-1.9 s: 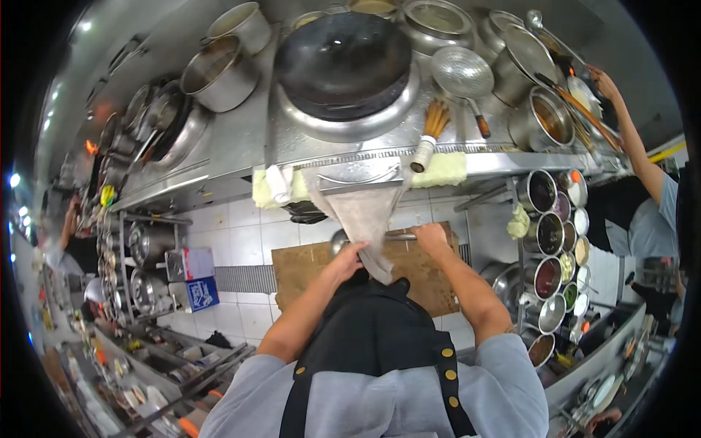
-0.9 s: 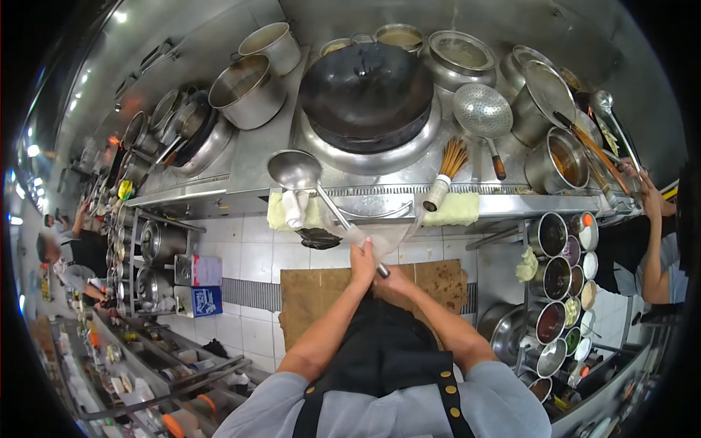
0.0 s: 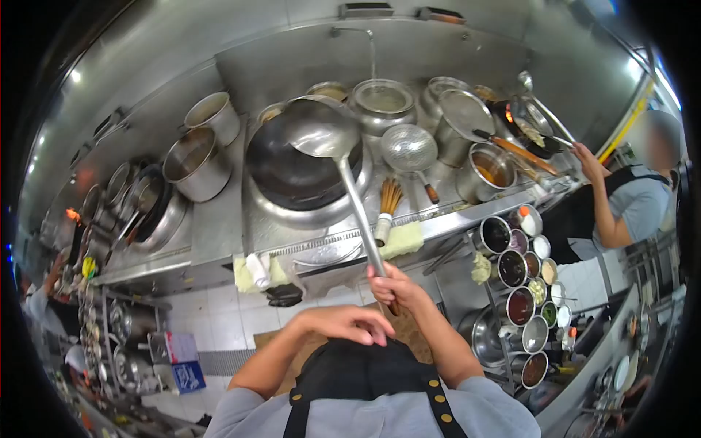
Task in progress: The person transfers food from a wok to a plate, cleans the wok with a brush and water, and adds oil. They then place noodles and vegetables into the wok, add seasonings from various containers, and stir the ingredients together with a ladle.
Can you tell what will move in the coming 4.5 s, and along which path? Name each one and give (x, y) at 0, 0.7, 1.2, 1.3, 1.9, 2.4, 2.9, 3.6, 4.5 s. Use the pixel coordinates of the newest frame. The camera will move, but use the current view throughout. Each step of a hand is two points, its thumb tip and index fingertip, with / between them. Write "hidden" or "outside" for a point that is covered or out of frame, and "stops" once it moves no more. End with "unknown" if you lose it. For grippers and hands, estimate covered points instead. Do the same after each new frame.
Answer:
long steel ladle: (350, 188) (464, 241) (458, 247) (445, 246) (428, 243) (464, 201) (497, 187) (394, 152) (323, 186)
left hand: (372, 340)/(391, 330) (312, 209)/(310, 192) (320, 200)/(316, 197) (324, 199)/(318, 198) (332, 217)/(322, 218) (321, 195)/(315, 202) (320, 211)/(314, 189) (318, 215)/(311, 191) (324, 223)/(317, 200)
right hand: (377, 277)/(373, 273) (440, 278)/(449, 279) (432, 295)/(436, 295) (429, 302)/(435, 302) (415, 311)/(424, 309) (455, 247)/(459, 246) (498, 204)/(500, 208) (406, 172)/(399, 171) (421, 236)/(423, 220)

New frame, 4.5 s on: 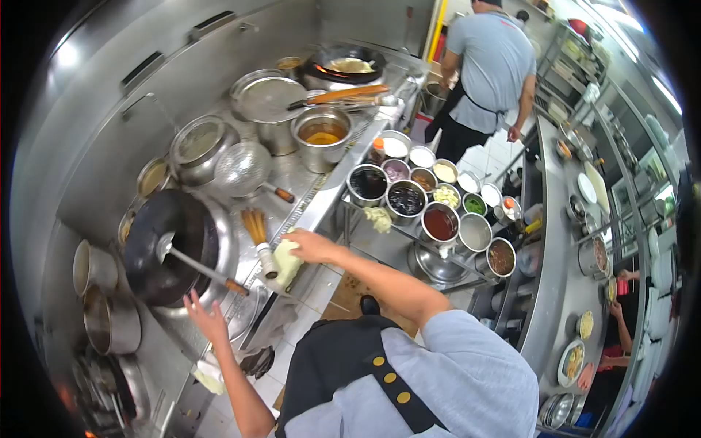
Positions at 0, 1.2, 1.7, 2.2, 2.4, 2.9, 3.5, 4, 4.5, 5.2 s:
steel bowl: (573, 362) (573, 362) (573, 362) (573, 362) (573, 362) (573, 362) (576, 361) (582, 357) (404, 301) (152, 255)
chopped cabbage and meat mix: (573, 362) (573, 362) (573, 362) (573, 362) (573, 362) (573, 362) (576, 361) (582, 357) (404, 294) (165, 267)
handful of chopped red onion: hidden (397, 167) (188, 221) (164, 265) (164, 265) (164, 265) (164, 265) (164, 265) (164, 265) hidden
left hand: (214, 302)/(192, 289) (309, 383)/(307, 383) (288, 377)/(285, 374) (306, 419)/(305, 415) (278, 395)/(276, 390) (337, 354)/(338, 346) (364, 360)/(366, 353) (364, 355)/(367, 348) (307, 369)/(304, 365) (296, 422)/(298, 419)
right hand: (293, 248)/(284, 233) (392, 153)/(390, 153) (179, 208)/(180, 201) (160, 242)/(159, 228) (216, 284)/(211, 276) (481, 353)/(483, 343) (564, 357)/(570, 358) (573, 363)/(577, 361) (426, 334)/(423, 330) (175, 247)/(172, 252)

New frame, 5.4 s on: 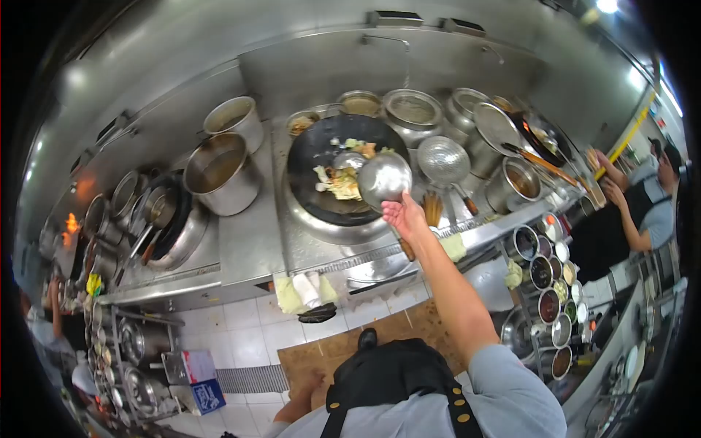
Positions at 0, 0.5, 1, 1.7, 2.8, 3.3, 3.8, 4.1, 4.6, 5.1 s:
long steel ladle: (372, 197) (372, 197) (372, 197) (372, 197) (366, 137) (247, 153) (221, 178) (238, 161) (372, 168) (387, 168)
steel bowl: (384, 180) (567, 307) outside hidden hidden hidden hidden hidden hidden hidden
left hand: (323, 370)/(325, 368) (371, 340)/(375, 335) (419, 354)/(421, 351) (363, 364)/(363, 359) (325, 375)/(322, 370) (297, 379)/(295, 376) (300, 402)/(299, 401) (282, 385)/(280, 383) (290, 325)/(288, 319) (367, 239)/(366, 226)
right hand: (407, 189)/(393, 194) (552, 329)/(554, 328) outside (473, 327)/(472, 316) (384, 190)/(383, 183) (247, 165)/(251, 166) (215, 171)/(218, 172) (241, 157)/(232, 164) (376, 186)/(377, 187) (402, 196)/(403, 179)

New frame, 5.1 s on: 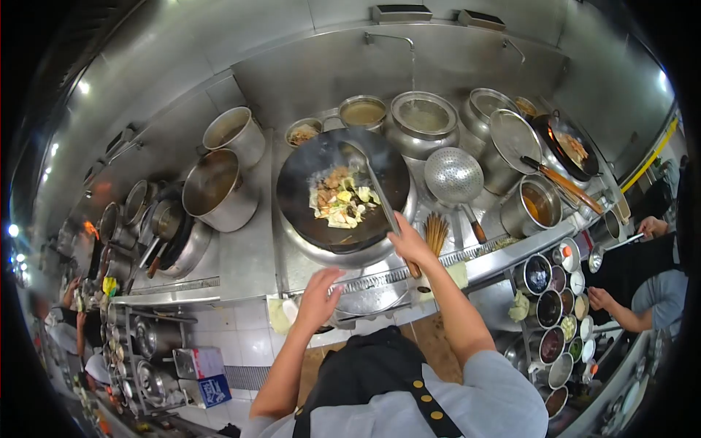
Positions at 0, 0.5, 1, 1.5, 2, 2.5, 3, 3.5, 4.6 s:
long steel ladle: (379, 195) (362, 240) (362, 240) (362, 240) (362, 240) (362, 240) (362, 240) (362, 240) hidden
small steel bowl: hidden hidden hidden hidden outside (533, 435) (503, 188) (510, 188) hidden
pile of noodles: hidden hidden hidden hidden outside (527, 428) (509, 306) (456, 176) (456, 176)
left hand: (341, 287)/(341, 272) (351, 275)/(352, 252) (426, 347)/(434, 339) (400, 377)/(404, 372) (366, 374)/(366, 367) (359, 373)/(361, 366) (311, 377)/(312, 375) (306, 389)/(307, 386) (434, 376)/(432, 373)
right hand: (389, 232)/(394, 211) (435, 303)/(444, 286) (482, 422)/(499, 416) outside outside outside (520, 206)/(500, 207) (523, 201)/(515, 206) unknown

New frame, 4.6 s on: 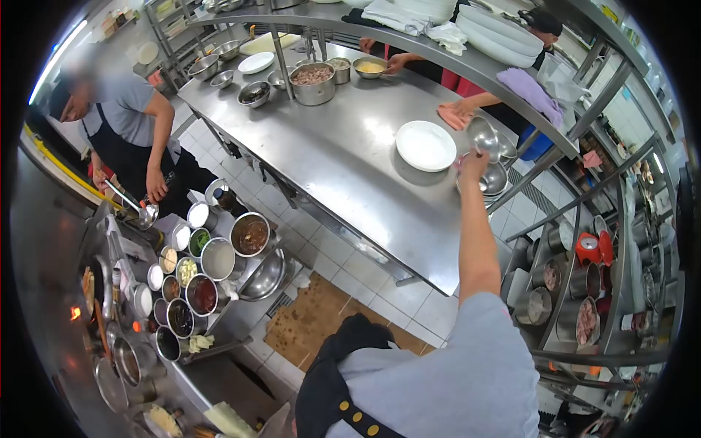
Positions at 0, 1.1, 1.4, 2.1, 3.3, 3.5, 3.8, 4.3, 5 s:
long steel ladle: hidden hidden hidden hidden outside outside (144, 431) stops
small steel bowl: (483, 139) (500, 146) (493, 168) hidden hidden hidden hidden hidden hidden
left hand: (291, 400)/(291, 400) (300, 401)/(301, 400) (303, 402)/(303, 402) (307, 410)/(305, 407) outside outside (348, 431)/(349, 429) outside outside
right hand: (472, 144)/(475, 145) (485, 150)/(488, 145) (474, 168)/(477, 159) (403, 164)/(403, 150) outside outside outside/(150, 437) (138, 436)/outside outside/(149, 436)

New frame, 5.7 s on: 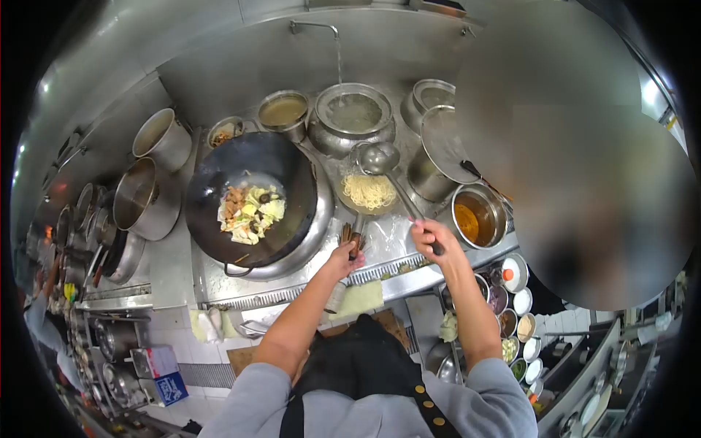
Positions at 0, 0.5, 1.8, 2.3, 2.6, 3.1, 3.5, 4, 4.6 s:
long steel ladle: (401, 193) (395, 140) (400, 227) (419, 235) (418, 241) (307, 241) (264, 248) (309, 220) (418, 234)
perforated steel skimmer: (367, 188) (368, 186) (364, 206) (360, 214) (362, 199) (251, 166) (219, 191) (221, 166) (374, 181)
pile of noodles: (368, 191) (368, 190) (369, 213) (361, 218) (370, 194) (246, 163) (254, 215) stops
left hand: (352, 239)/(355, 240) (355, 247)/(351, 244) (326, 265)/(324, 267) (320, 275)/(317, 276) (313, 274)/(315, 277) (228, 271)/(223, 257) (211, 276)/(197, 262) (226, 262)/(217, 251) (372, 231)/(364, 225)
right hand: (418, 220)/(413, 219) (397, 175)/(398, 166) (406, 300)/(415, 274) (415, 321)/(424, 284) (412, 311)/(426, 284) (312, 297)/(323, 273) (283, 305)/(289, 280) (330, 302)/(337, 283) (403, 308)/(408, 297)

